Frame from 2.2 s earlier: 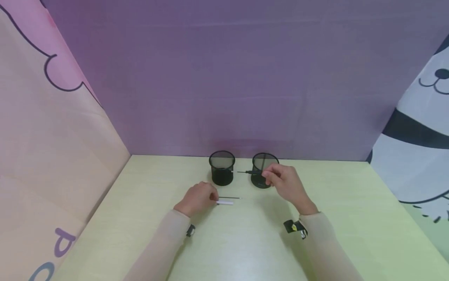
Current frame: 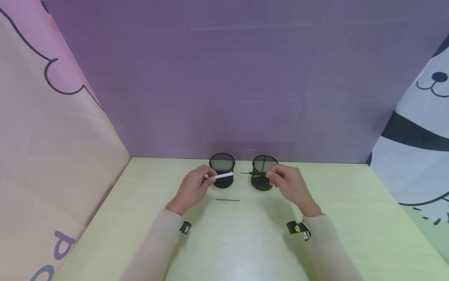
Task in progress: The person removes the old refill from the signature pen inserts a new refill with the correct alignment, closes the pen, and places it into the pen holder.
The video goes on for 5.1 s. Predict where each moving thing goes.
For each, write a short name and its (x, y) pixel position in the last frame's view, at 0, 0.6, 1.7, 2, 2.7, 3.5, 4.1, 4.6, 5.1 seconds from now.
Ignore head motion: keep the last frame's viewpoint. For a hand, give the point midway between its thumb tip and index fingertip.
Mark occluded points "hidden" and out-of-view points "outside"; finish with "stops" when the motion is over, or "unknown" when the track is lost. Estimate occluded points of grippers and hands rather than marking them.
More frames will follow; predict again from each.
white pen barrel: (220, 176) (221, 176) (229, 180) stops
left hand: (217, 178) (219, 178) (226, 181) (226, 182) stops

